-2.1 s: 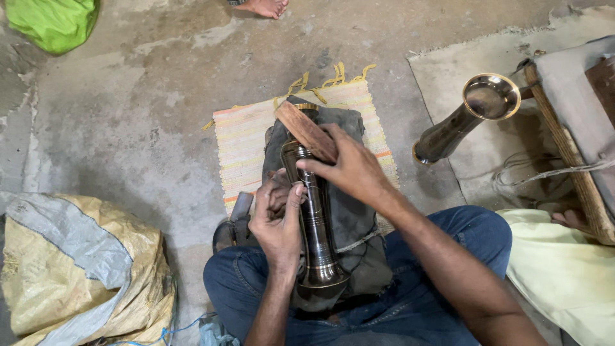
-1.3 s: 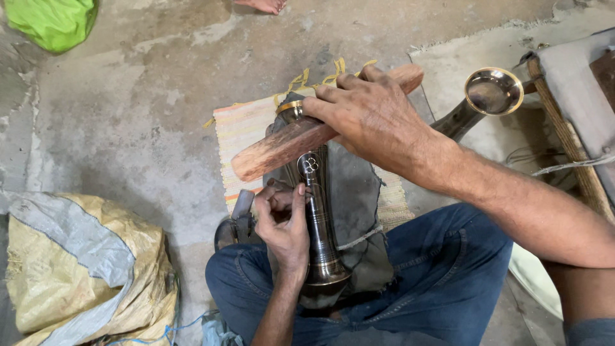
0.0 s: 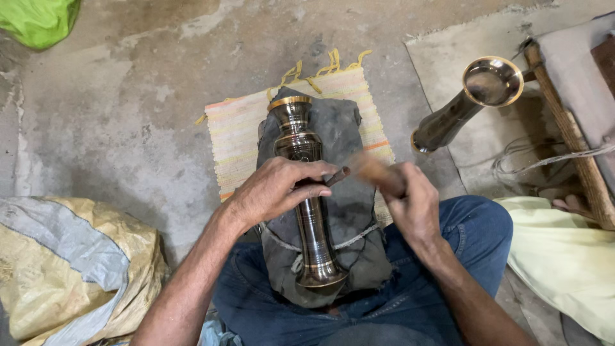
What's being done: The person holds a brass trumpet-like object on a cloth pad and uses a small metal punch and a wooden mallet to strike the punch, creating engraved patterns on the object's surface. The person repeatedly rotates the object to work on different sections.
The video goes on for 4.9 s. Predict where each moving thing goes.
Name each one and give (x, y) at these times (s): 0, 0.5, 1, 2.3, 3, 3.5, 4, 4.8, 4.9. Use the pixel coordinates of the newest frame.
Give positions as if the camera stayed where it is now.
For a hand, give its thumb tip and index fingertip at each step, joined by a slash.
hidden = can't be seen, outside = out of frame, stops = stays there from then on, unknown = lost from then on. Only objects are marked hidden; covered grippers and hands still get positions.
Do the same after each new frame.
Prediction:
wooden mallet stick: (381, 175) (399, 169) (358, 150) (293, 133) (343, 126) (353, 129) (373, 125) (415, 173) (386, 187)
small metal punch: (332, 180) (332, 185) (303, 174) (274, 190) (286, 186) (294, 182) (324, 159) (344, 179) (345, 182)
left hand: (328, 194)/(336, 171) (328, 201)/(338, 179) (315, 184)/(312, 159) (288, 187)/(273, 190) (301, 182)/(284, 173) (308, 181)/(295, 170) (327, 178)/(320, 152) (340, 193)/(349, 169) (339, 195)/(350, 173)
right hand: (384, 188)/(394, 175) (384, 181)/(395, 166) (375, 156)/(384, 141) (305, 126)/(281, 114) (350, 128)/(328, 108) (362, 133)/(352, 114) (379, 157)/(380, 138) (382, 178)/(393, 173) (379, 181)/(391, 177)

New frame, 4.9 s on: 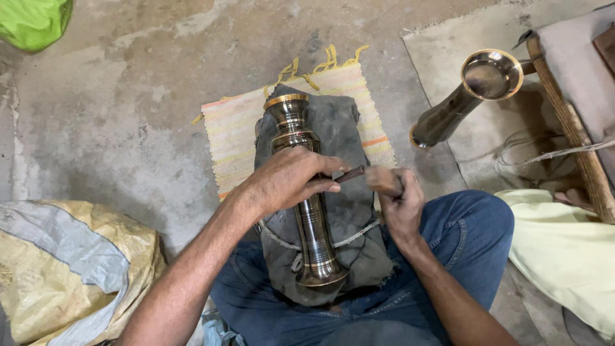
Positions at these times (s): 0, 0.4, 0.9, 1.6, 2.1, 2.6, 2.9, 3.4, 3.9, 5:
wooden mallet stick: (386, 182) (387, 189) (404, 176) (419, 153) (398, 134) (333, 119) (339, 125) (339, 120) (350, 122) (353, 148)
small metal punch: (343, 177) (343, 185) (328, 168) (330, 170) (315, 161) (287, 169) (290, 167) (287, 173) (288, 180) (313, 176)
left hand: (338, 190)/(348, 168) (338, 196)/(349, 176) (331, 189)/(338, 165) (325, 186)/(334, 162) (317, 179)/(316, 152) (303, 178)/(290, 158) (303, 177)/(290, 159) (299, 183)/(287, 163) (301, 184)/(289, 166) (316, 189)/(307, 163)
right hand: (380, 176)/(392, 171) (384, 181)/(393, 178) (388, 172)/(401, 173) (385, 161)/(397, 157) (378, 145)/(396, 137) (355, 132)/(353, 112) (354, 127)/(348, 109) (358, 129)/(347, 106) (350, 130)/(342, 110) (368, 155)/(370, 130)

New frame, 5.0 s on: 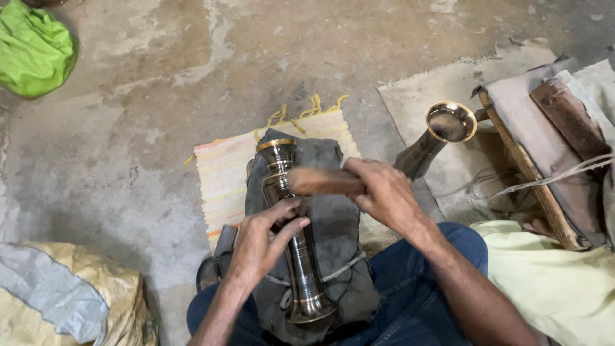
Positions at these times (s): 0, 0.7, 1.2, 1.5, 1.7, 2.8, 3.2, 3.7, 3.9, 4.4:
wooden mallet stick: (336, 183) (377, 214) (376, 221) (386, 207) (378, 194) (384, 198) (371, 193) (303, 161) (304, 162) (291, 167)
small metal punch: (301, 209) (321, 225) (323, 232) (293, 195) (297, 205) (315, 216) (306, 213) (277, 207) (269, 218) (266, 238)
left hand: (304, 221)/(295, 197) (315, 240)/(324, 219) (313, 245)/(326, 224) (299, 212)/(300, 190) (300, 220)/(297, 198) (313, 233)/(319, 210) (308, 229)/(309, 207) (289, 217)/(279, 201) (282, 219)/(274, 206) (276, 231)/(269, 228)
right hand: (350, 189)/(351, 166) (361, 216)/(370, 204) (359, 214)/(371, 211) (367, 202)/(379, 203) (362, 196)/(374, 193) (372, 197)/(380, 188) (363, 195)/(372, 181) (329, 171)/(316, 156) (312, 164)/(296, 152) (280, 170)/(266, 162)

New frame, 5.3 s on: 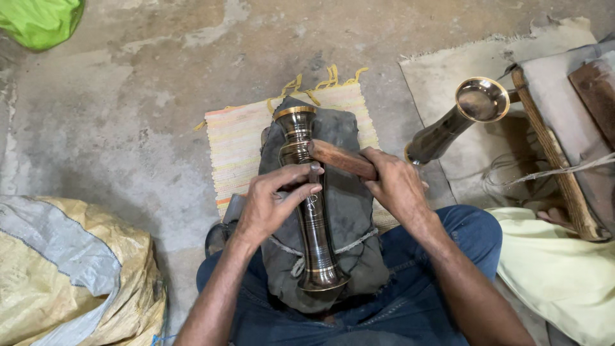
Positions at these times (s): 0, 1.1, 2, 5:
wooden mallet stick: (348, 161) (394, 208) (366, 159) (289, 53)
small metal punch: (314, 177) (344, 201) (319, 177) (262, 194)
left hand: (315, 190)/(314, 168) (335, 212)/(345, 196) (317, 191)/(317, 170) (275, 194)/(267, 192)
right hand: (366, 181)/(364, 153) (383, 181)/(397, 182) (375, 164)/(383, 148) (319, 86)/(319, 57)

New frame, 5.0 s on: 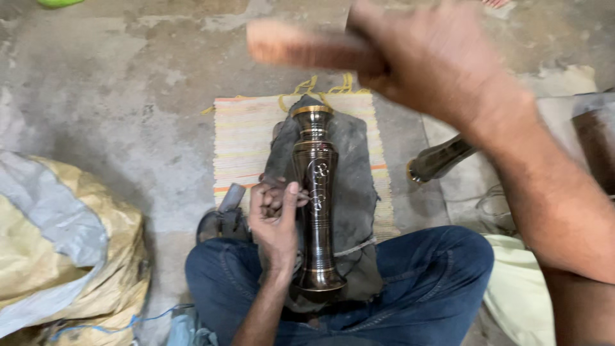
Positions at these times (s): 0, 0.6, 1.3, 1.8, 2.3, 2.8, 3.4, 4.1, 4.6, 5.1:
wooden mallet stick: (341, 52) (341, 128) (363, 135) (364, 128) (360, 138) (354, 148) (349, 147) (363, 134) (372, 141) (367, 140)
small metal punch: (282, 187) (296, 185) (305, 183) (300, 182) (301, 179) (300, 179) (303, 181) (311, 189) (312, 188) (316, 185)
left hand: (294, 188)/(286, 185) (313, 188)/(299, 178) (318, 191)/(307, 177) (315, 188)/(307, 176) (315, 186)/(307, 176) (314, 185)/(306, 175) (317, 187)/(306, 174) (328, 194)/(314, 180) (327, 196)/(309, 183) (330, 194)/(315, 184)
right hand: (363, 89)/(370, 60) (351, 137)/(332, 109) (372, 142)/(364, 120) (372, 138)/(368, 116) (372, 148)/(364, 128) (367, 160)/(355, 136) (366, 156)/(361, 137) (373, 149)/(366, 118) (384, 156)/(384, 120) (391, 155)/(376, 127)

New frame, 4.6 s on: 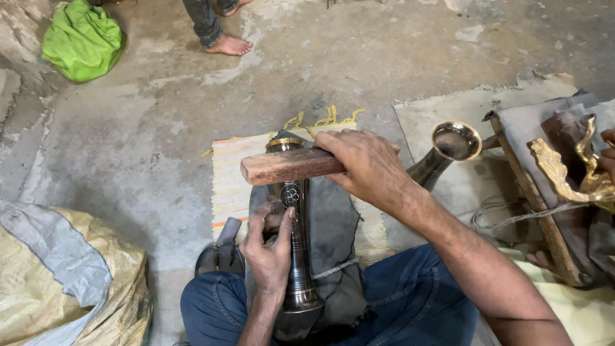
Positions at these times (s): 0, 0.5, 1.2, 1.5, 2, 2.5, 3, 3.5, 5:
wooden mallet stick: (315, 161) (316, 162) (341, 175) (343, 174) (363, 179) (361, 209) (374, 216) (328, 174) (314, 175)
small metal punch: (276, 209) (279, 206) (286, 206) (296, 202) (317, 199) (325, 208) (324, 215) (283, 208) (268, 230)
left hand: (289, 215)/(273, 205) (292, 213)/(278, 205) (300, 212)/(289, 196) (308, 212)/(300, 191) (319, 214)/(315, 192) (320, 224)/(322, 201) (318, 224)/(325, 205) (292, 219)/(281, 200) (284, 222)/(270, 219)
right hand: (329, 173)/(321, 143) (340, 173)/(320, 150) (348, 180)/(340, 159) (357, 189)/(359, 168) (354, 205)/(361, 186) (356, 214)/(366, 206) (356, 217)/(367, 216) (340, 186)/(336, 160) (317, 173)/(300, 162)

